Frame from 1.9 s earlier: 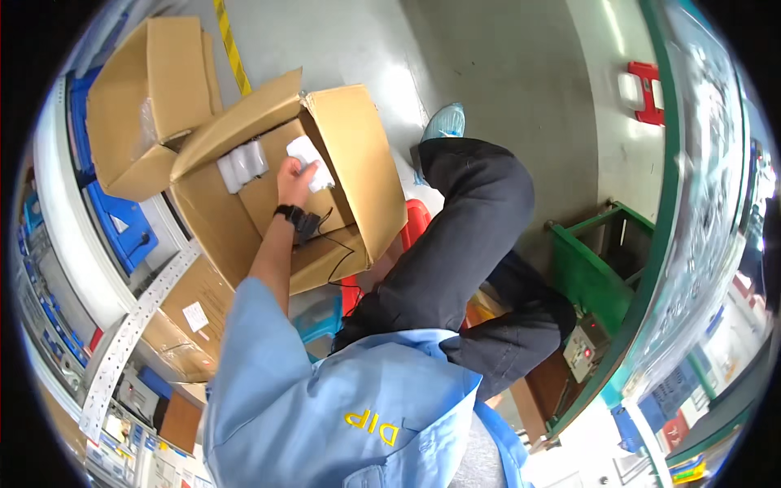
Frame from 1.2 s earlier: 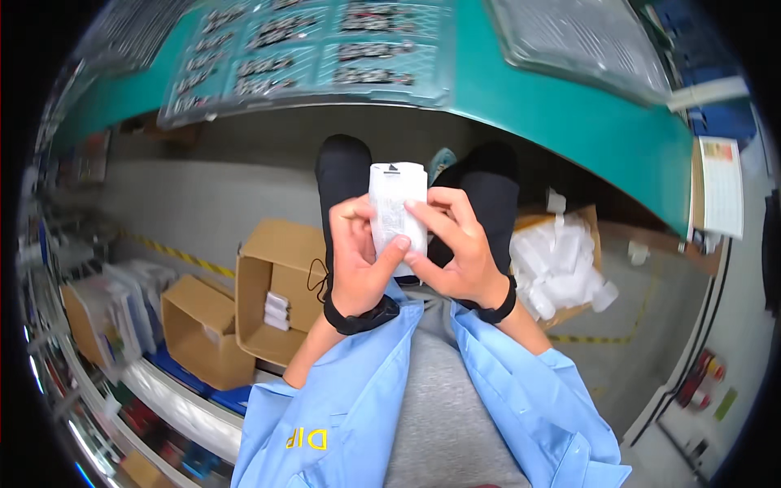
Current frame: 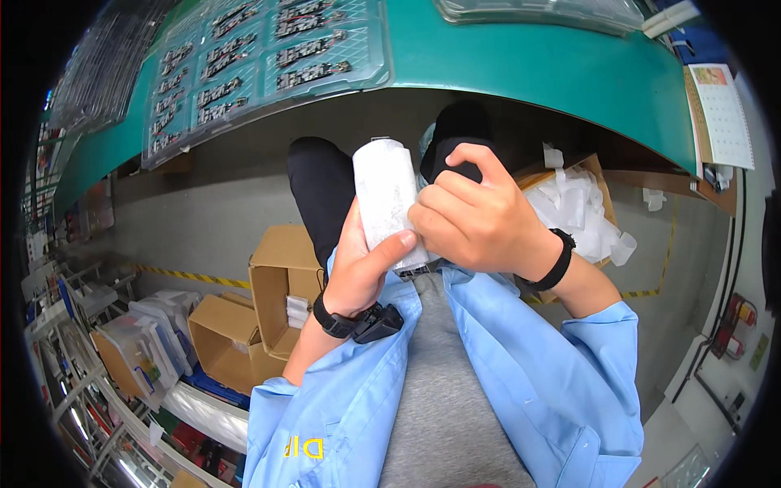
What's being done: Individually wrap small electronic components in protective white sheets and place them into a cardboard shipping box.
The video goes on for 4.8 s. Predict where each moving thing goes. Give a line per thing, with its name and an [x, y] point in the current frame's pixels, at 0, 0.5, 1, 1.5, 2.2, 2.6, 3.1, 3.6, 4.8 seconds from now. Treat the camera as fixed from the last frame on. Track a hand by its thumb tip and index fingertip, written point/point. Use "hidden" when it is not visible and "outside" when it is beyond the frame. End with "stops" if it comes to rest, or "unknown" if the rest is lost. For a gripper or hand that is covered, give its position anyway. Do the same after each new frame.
white foam wrapping sheet: [387, 199] [382, 200] [387, 204] [366, 193] [379, 197] [386, 210] [397, 217] [404, 231] [381, 206]
left hand: [405, 233]/[394, 180] [409, 239]/[385, 177] [389, 240]/[394, 187] [381, 218]/[371, 176] [397, 221]/[381, 180] [395, 227]/[390, 189] [403, 235]/[401, 201] [406, 245]/[409, 197] [375, 187]/[393, 176]
right hand: [433, 218]/[431, 213] [425, 211]/[424, 205] [449, 179]/[450, 183] [400, 236]/[406, 209] [409, 198]/[406, 171] [421, 206]/[399, 187] [424, 213]/[421, 201] [425, 234]/[424, 224] [424, 229]/[417, 223]

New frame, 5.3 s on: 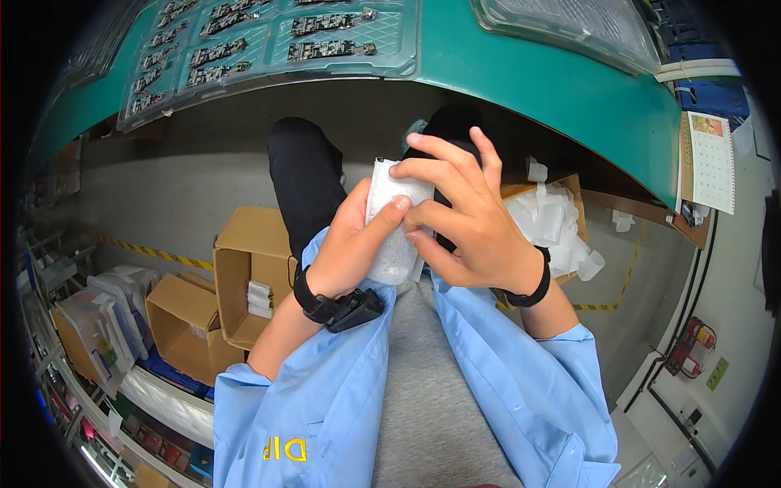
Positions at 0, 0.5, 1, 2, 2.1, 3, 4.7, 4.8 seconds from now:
white foam wrapping sheet: [397, 220] [387, 223] [386, 208] [395, 231] [397, 236] [438, 221] [287, 235] [286, 236]
small black circuit board: hidden hidden hidden hidden hidden [398, 220] outside outside
left hand: [403, 195]/[408, 181] [380, 195]/[405, 184] [375, 191]/[385, 166] [370, 208]/[409, 193] [368, 216]/[409, 198] [376, 211]/[389, 182] [272, 225]/[298, 206] [269, 226]/[295, 207]
right hand: [420, 232]/[423, 230] [428, 244]/[435, 229] [425, 207]/[454, 184] [439, 214]/[439, 208] [434, 212]/[436, 201] [500, 193]/[520, 192] outside outside

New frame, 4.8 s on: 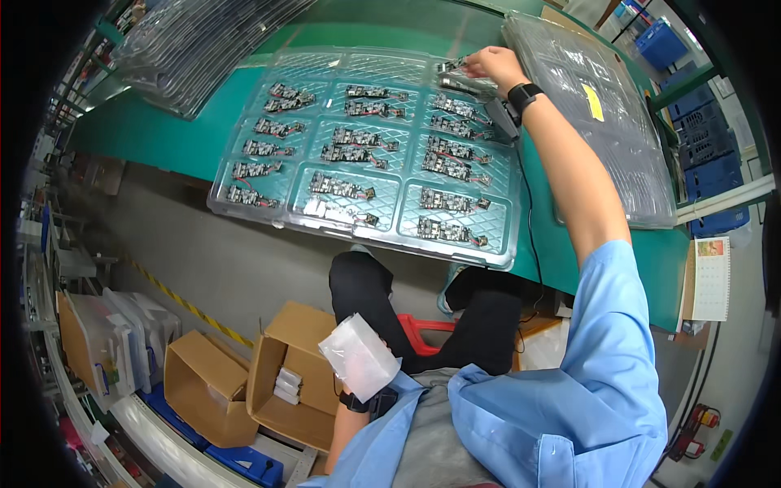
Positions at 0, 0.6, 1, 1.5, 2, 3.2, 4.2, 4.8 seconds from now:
white foam wrapping sheet: [360, 356] [386, 349] [449, 336] [461, 342] [442, 340] [394, 310] [398, 323] [367, 307]
small black circuit board: hidden hidden hidden [487, 341] [503, 349] [384, 76] stops
small black circuit board: hidden hidden hidden hidden hidden hidden [445, 135] [394, 63]
left hand: [345, 345]/[371, 333] [381, 337]/[394, 326] [443, 326]/[449, 312] [430, 342]/[452, 315] [422, 341]/[438, 315] [357, 322]/[366, 294] [379, 335]/[387, 302] [356, 318]/[351, 304]
right hand: [472, 53]/[467, 55] [433, 267]/[424, 240] [464, 388]/[474, 368] [481, 351]/[486, 328] [484, 326]/[466, 299] [393, 206]/[392, 196] [464, 156]/[469, 165] [395, 54]/[399, 47]

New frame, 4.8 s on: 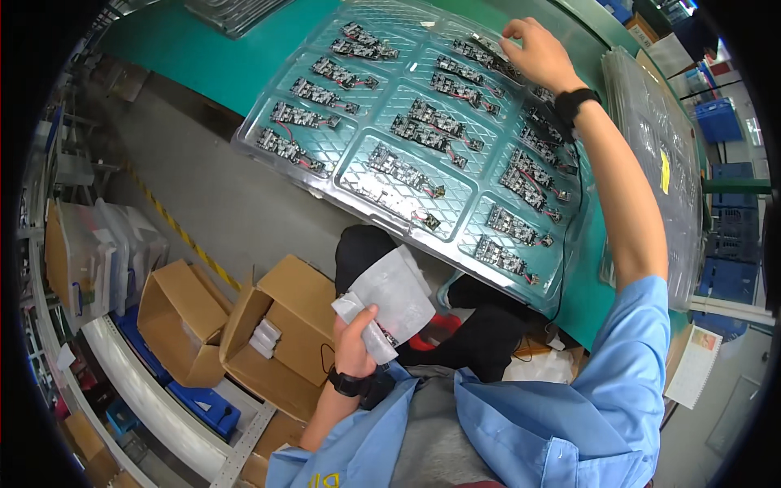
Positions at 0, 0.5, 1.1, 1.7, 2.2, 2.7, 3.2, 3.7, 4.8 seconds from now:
white foam wrapping sheet: [386, 301] [394, 347] [399, 347] [398, 347] [394, 313] [376, 291] stops
small black circuit board: [493, 49] hidden hidden hidden [513, 95] hidden hidden hidden hidden
small black circuit board: hidden [414, 361] [434, 408] [444, 399] [557, 369] [386, 6] [372, 13] stops
small black circuit board: hidden hidden [405, 363] [414, 382] [560, 212] outside outside [424, 19] [398, 2]
left hand: [372, 311]/[368, 292] [362, 366]/[392, 315] [391, 366]/[409, 333] [401, 379]/[420, 341] [388, 316]/[395, 298] [359, 297]/[376, 306] stops
right hand: [502, 41]/[507, 36] [416, 367]/[410, 353] [432, 392]/[435, 384] [441, 387]/[445, 382] [565, 222]/[572, 218] [403, 1]/[420, 5] outside [425, 5]/[439, 5] outside/[411, 6]

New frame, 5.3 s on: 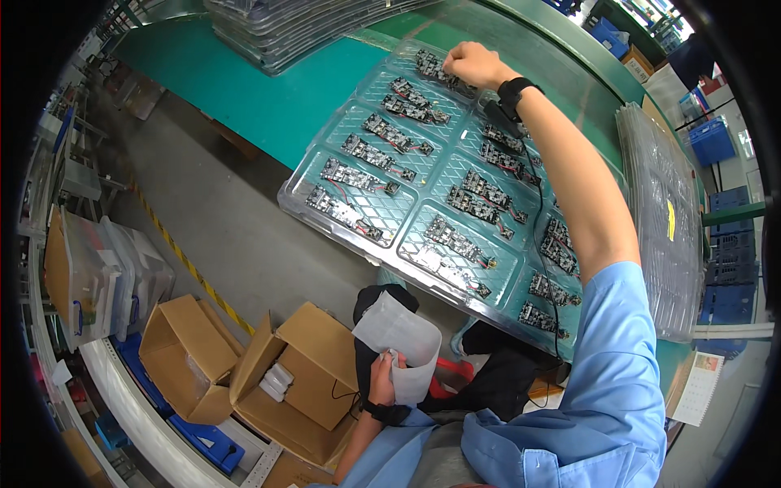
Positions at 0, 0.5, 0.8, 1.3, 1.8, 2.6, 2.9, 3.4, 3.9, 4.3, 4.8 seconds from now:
white foam wrapping sheet: [400, 340] [412, 355] [449, 417] [540, 482] [576, 486] outside outside [544, 457] [547, 440] [547, 440] hidden
small black circuit board: hidden hidden hidden [499, 458] [542, 455] [521, 467] [516, 469] [509, 434] [498, 423] [525, 422] [589, 412]
left hand: [385, 354]/[401, 359] [404, 350]/[410, 345] [426, 381]/[438, 361] [500, 444]/[521, 432] [530, 455]/[533, 446] [542, 459]/[546, 447] [519, 450]/[514, 448] [531, 432]/[527, 432] [530, 429]/[528, 426] [499, 379]/[500, 379] [315, 242]/[316, 228]
right hand: [448, 66]/[447, 68] [467, 85]/[474, 88] [488, 439]/[487, 419] [490, 472]/[504, 470] [532, 467]/[534, 464] [527, 478]/[531, 467] [511, 461]/[510, 467] [509, 442]/[510, 441] [494, 422]/[487, 424] [509, 441]/[500, 443] [584, 402]/[579, 403]

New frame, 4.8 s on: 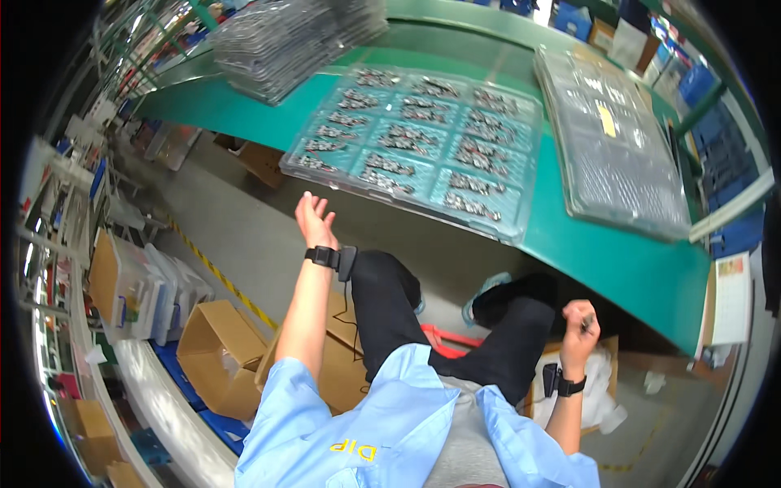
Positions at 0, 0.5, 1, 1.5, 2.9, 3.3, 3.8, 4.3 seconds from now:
clear tray of circuit boards: [415, 143] [409, 141] [394, 143] [410, 112] [394, 73] stops
clear tray with yellow label: [610, 134] [610, 134] [610, 134] [610, 134] [617, 137] [624, 138] [629, 140] [521, 126]
small black circuit board: [585, 325] [531, 210] [530, 176] [476, 158] [583, 171] [564, 167] [587, 154] [528, 273]
left hand: [305, 194]/[310, 194] [291, 164]/[291, 166] [339, 258]/[349, 262] [425, 204]/[450, 219] [517, 218]/[520, 212] [566, 202]/[562, 176] [580, 200]/[567, 177] [485, 148]/[474, 131]
right hand: [573, 312]/[570, 317] [519, 215]/[533, 207] [522, 180]/[529, 161] [464, 158]/[473, 162] [581, 180]/[590, 177] [569, 181]/[574, 176] [583, 170]/[586, 165] [540, 273]/[547, 263]

